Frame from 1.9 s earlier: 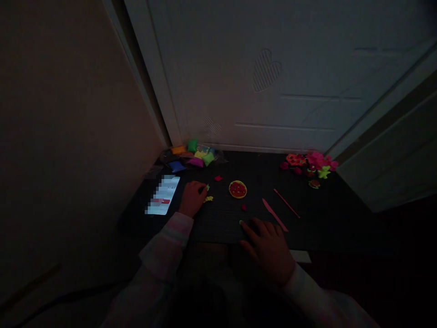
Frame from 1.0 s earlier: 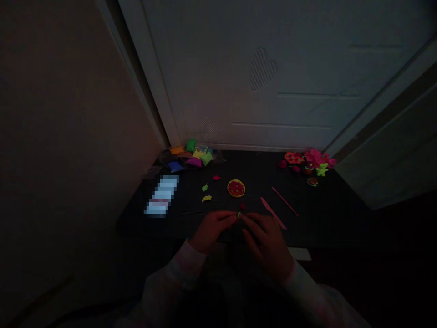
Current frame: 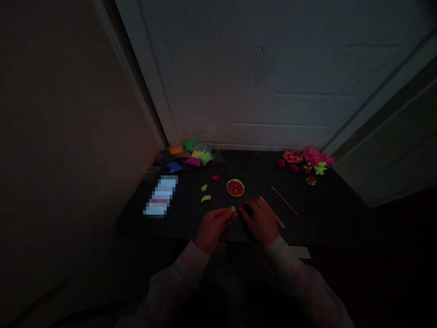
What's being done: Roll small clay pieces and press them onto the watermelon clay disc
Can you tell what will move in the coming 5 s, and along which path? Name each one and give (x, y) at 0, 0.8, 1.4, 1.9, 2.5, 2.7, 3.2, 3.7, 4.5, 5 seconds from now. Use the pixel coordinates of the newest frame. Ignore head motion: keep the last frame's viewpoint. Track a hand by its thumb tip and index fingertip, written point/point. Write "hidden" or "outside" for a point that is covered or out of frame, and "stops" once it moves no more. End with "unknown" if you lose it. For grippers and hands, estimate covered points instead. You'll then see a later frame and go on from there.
tiny green clay piece: (234, 209) (234, 209) (235, 213) (236, 213) (234, 214) (234, 211) (239, 201) (241, 189) (236, 186) (237, 187)
small red clay ball: (241, 206) (238, 212) (239, 216) (240, 217) (239, 218) (238, 215) (242, 202) (243, 189) (238, 184) (238, 185)
left hand: (234, 210)/(235, 212) (235, 212)/(238, 212) (236, 217)/(237, 214) (233, 216)/(236, 213) (232, 216)/(235, 214) (233, 214)/(234, 211) (230, 202)/(228, 191) (229, 180)/(229, 173) (238, 188)/(238, 178) (238, 190)/(240, 181)
right hand: (241, 208)/(242, 205) (240, 217)/(238, 212) (241, 222)/(238, 215) (241, 222)/(239, 216) (240, 224)/(238, 218) (241, 222)/(238, 216) (243, 206)/(241, 203) (244, 194)/(243, 191) (240, 193)/(239, 187) (243, 193)/(237, 184)

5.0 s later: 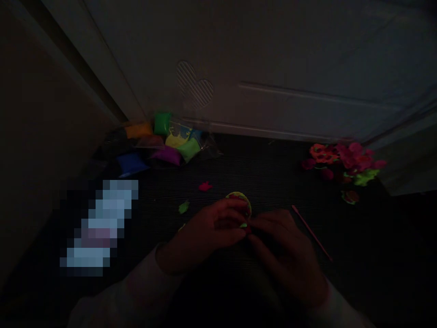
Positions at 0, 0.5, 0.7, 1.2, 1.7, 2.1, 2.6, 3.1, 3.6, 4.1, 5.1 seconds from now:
tiny green clay piece: (244, 225) (254, 213) (246, 218) (243, 222) (240, 218) (255, 211) (257, 208) (244, 213) (242, 212) stops
small red clay ball: (249, 229) (255, 218) (250, 221) (247, 220) (245, 217) (259, 214) (261, 211) (248, 216) (246, 216) (247, 217) (244, 216)
left hand: (246, 235)/(249, 207) (224, 201)/(226, 190) (224, 201)/(227, 192) (229, 203)/(231, 195) (231, 207)/(235, 199) (232, 209)/(236, 201) (232, 222)/(235, 191) (239, 226)/(237, 193) (240, 226)/(238, 194) (243, 230)/(248, 207) (238, 224)/(244, 211)
right hand: (254, 239)/(246, 222) (257, 229)/(255, 220) (253, 227)/(249, 219) (252, 225)/(247, 218) (251, 223)/(243, 217) (263, 223)/(255, 211) (264, 217)/(260, 207) (252, 222)/(251, 217) (251, 224)/(248, 220) (256, 225)/(253, 222) (249, 223)/(246, 221)

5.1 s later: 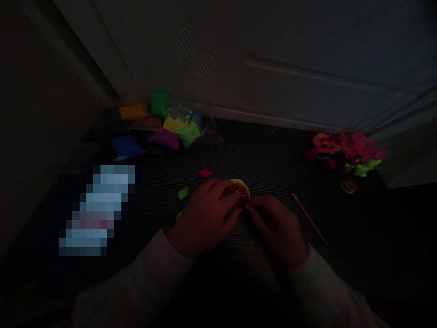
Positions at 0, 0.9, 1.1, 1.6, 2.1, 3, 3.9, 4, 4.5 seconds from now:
left hand: (239, 209)/(245, 197) (238, 208)/(246, 193) (237, 206)/(245, 193) (226, 200)/(230, 180) (236, 210)/(235, 179) (239, 213)/(238, 177) (184, 180)/(188, 167) (180, 186)/(182, 172) (187, 192)/(187, 182)
right hand: (249, 209)/(246, 206) (247, 209)/(243, 206) (248, 210)/(243, 206) (253, 214)/(245, 205) (248, 219)/(237, 207) (250, 216)/(242, 207) (258, 208)/(252, 198) (258, 209)/(252, 201) (269, 204)/(265, 197)

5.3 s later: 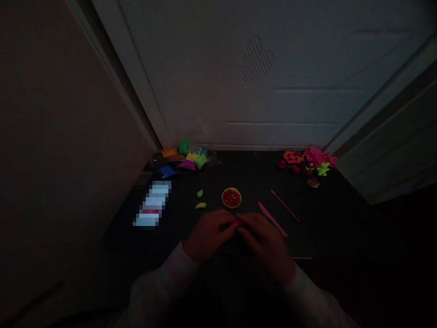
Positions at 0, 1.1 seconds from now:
pinkish-red clay lump: (238, 222) (215, 202)
left hand: (236, 225)/(241, 226) (219, 206)/(217, 201)
right hand: (244, 232)/(237, 219) (246, 226)/(252, 227)

